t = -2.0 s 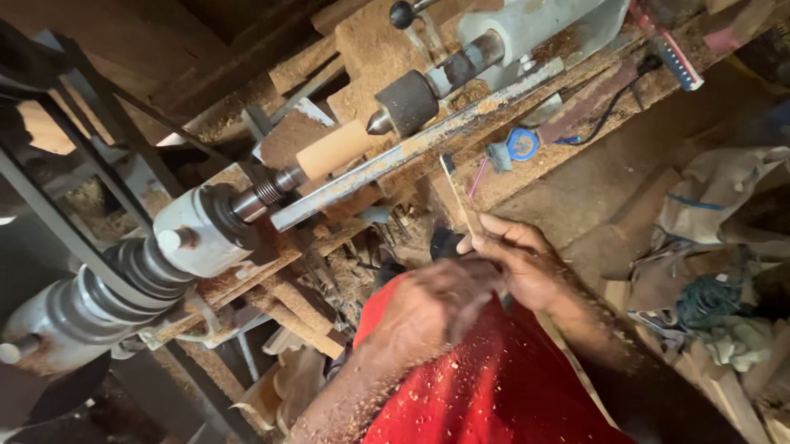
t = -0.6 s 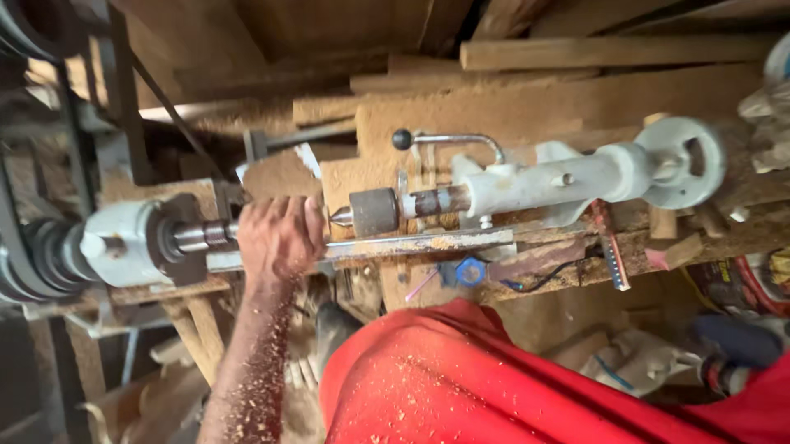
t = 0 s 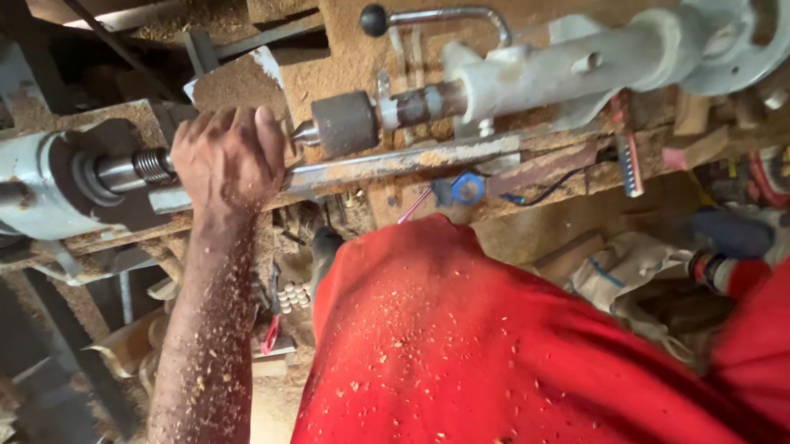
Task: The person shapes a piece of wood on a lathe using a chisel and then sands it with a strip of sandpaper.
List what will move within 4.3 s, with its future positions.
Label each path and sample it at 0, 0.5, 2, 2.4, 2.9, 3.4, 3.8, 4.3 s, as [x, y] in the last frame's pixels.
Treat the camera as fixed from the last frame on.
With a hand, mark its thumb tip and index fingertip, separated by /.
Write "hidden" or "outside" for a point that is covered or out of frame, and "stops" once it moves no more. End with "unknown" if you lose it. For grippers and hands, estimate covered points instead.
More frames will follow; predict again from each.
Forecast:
blue and white tape measure: [468, 187] [468, 187] [432, 218] [379, 247] [318, 271] [313, 278] [218, 276] hidden
pink pencil: [415, 205] hidden [440, 245] [385, 278] [332, 270] [327, 253] [247, 244] [261, 170]
cylindrical wooden workpiece: [285, 138] hidden [213, 156] [217, 145] [195, 168] [205, 160] [199, 162] [199, 162]
left hand: [256, 108]/[255, 132] [244, 144]/[234, 152] [134, 143]/[134, 177] [129, 146]/[127, 154] [113, 164]/[122, 183] [125, 150]/[133, 158] [217, 313]/[188, 246] [136, 231]/[123, 208]
right hand: [478, 233]/[484, 224] [412, 228]/[409, 222] [450, 204]/[421, 222] [406, 234]/[358, 242] [321, 256]/[299, 257] [316, 262]/[299, 263] [221, 266]/[226, 251] [205, 194]/[223, 184]

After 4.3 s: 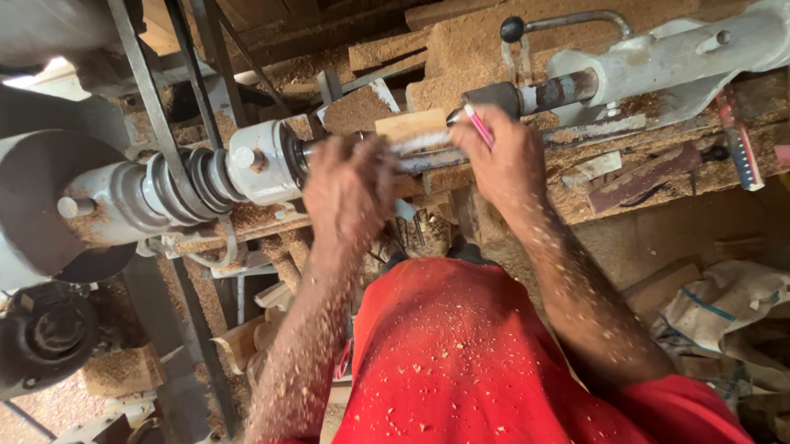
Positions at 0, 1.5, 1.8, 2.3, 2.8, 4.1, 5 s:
blue and white tape measure: hidden hidden hidden hidden hidden [450, 190] [570, 181]
pink pencil: [479, 126] [463, 166] [464, 166] [470, 161] [439, 167] [479, 221] [350, 297]
left hand: [392, 159]/[380, 142] [362, 148]/[349, 143] [362, 149]/[351, 142] [363, 148]/[353, 142] [363, 148]/[350, 140] [440, 228]/[412, 196] [326, 196]/[315, 159]
right hand: [450, 133]/[458, 129] [429, 149]/[440, 144] [429, 149]/[440, 145] [432, 147]/[443, 144] [404, 152]/[416, 148] [449, 211]/[463, 186] [368, 271]/[348, 216]

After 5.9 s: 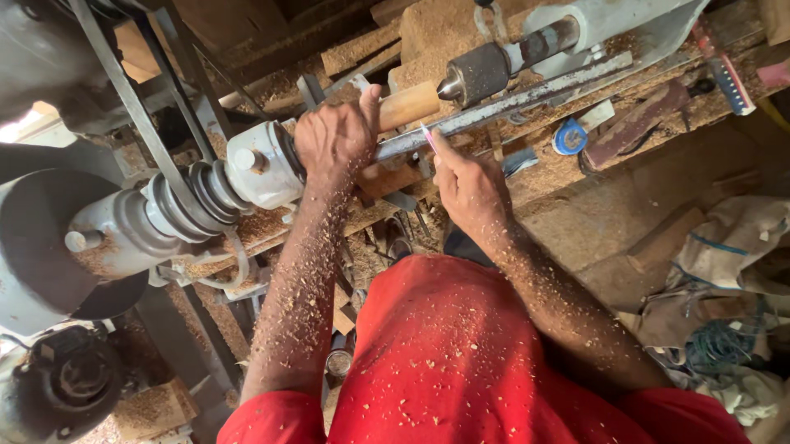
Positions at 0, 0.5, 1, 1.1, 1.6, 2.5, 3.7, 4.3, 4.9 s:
pink pencil: [428, 137] [426, 131] [428, 130] [426, 128] [423, 126] [419, 125] [398, 144] stops
cylindrical wooden workpiece: [407, 106] [411, 105] [413, 102] [412, 99] [415, 93] [410, 91] [395, 116] [400, 112] [404, 111]
left hand: [375, 95]/[351, 135] [375, 95]/[359, 116] [380, 89]/[360, 116] [376, 86]/[358, 127] [398, 77]/[372, 118] [403, 66]/[380, 117] [370, 105]/[339, 132] [356, 98]/[348, 115] [356, 88]/[341, 104]
right hand: [440, 160]/[434, 130] [437, 156]/[431, 131] [438, 151]/[433, 124] [439, 150]/[433, 125] [438, 145]/[431, 123] [435, 146]/[426, 121] [409, 166]/[403, 140] stops

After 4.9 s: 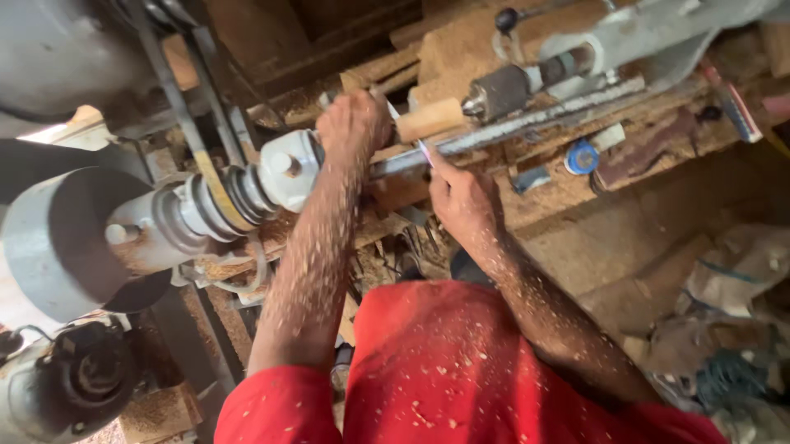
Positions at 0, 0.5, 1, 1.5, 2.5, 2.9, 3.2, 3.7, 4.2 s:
flat wood-turning chisel: [509, 152] [509, 152] [509, 152] [509, 152] [509, 152] [568, 178] hidden hidden hidden
left hand: [380, 97]/[364, 113] [376, 94]/[367, 121] [375, 103]/[365, 126] [376, 96]/[357, 122] [391, 98]/[374, 128] [511, 195]/[518, 181] [506, 236]/[500, 228] [440, 305]/[431, 300] [473, 202]/[466, 196]
right hand: [434, 169]/[429, 144] [434, 170]/[428, 148] [430, 170]/[424, 148] [428, 165]/[421, 141] [528, 161]/[525, 173] [630, 197]/[627, 191] [577, 114]/[574, 99] unknown

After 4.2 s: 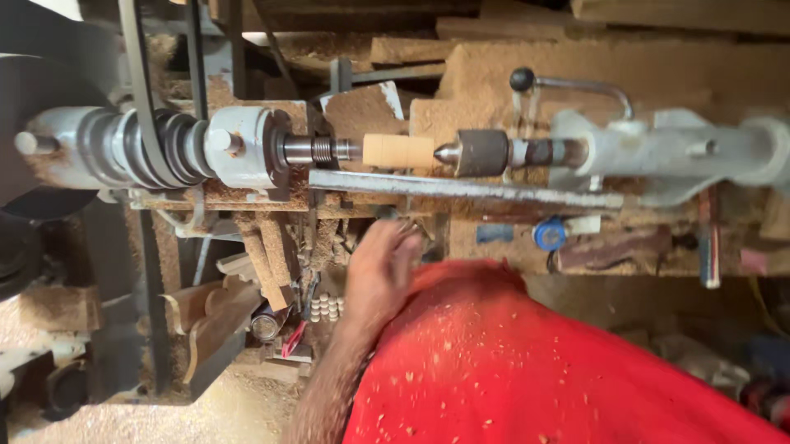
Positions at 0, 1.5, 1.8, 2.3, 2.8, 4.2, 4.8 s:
left hand: [413, 240]/[410, 232] [413, 188]/[427, 209] [414, 188]/[426, 208] [415, 186]/[427, 209] [411, 186]/[422, 207] [414, 185]/[422, 210] [419, 186]/[427, 211]
right hand: [690, 164]/[715, 108] [425, 249]/[432, 217] [421, 249]/[430, 216] [429, 246]/[436, 214] [426, 246]/[431, 214] [417, 247]/[428, 215] [426, 247]/[435, 216]

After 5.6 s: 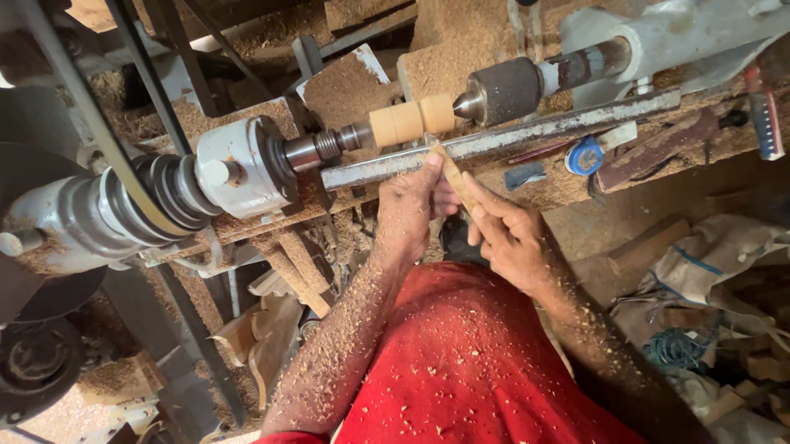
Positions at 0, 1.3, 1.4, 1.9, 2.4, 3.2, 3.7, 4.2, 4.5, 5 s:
flat wood-turning chisel: [453, 176] [447, 180] [448, 179] [479, 169] [480, 173] [453, 178] [450, 174] [448, 175] [455, 174] [488, 156]
left hand: [434, 159]/[452, 178] [431, 159]/[446, 185] [431, 160]/[447, 185] [446, 153]/[465, 166] [448, 157]/[464, 166] [434, 160]/[448, 178] [434, 159]/[447, 179] [432, 157]/[444, 178] [435, 153]/[452, 172] [452, 145]/[472, 160]
right hand: [477, 217]/[468, 180] [460, 224]/[458, 186] [461, 224]/[457, 187] [511, 195]/[490, 168] [509, 203]/[490, 170] [475, 218]/[464, 182] [472, 220]/[464, 184] [467, 219]/[460, 182] [483, 211]/[471, 176] [524, 174]/[496, 151]

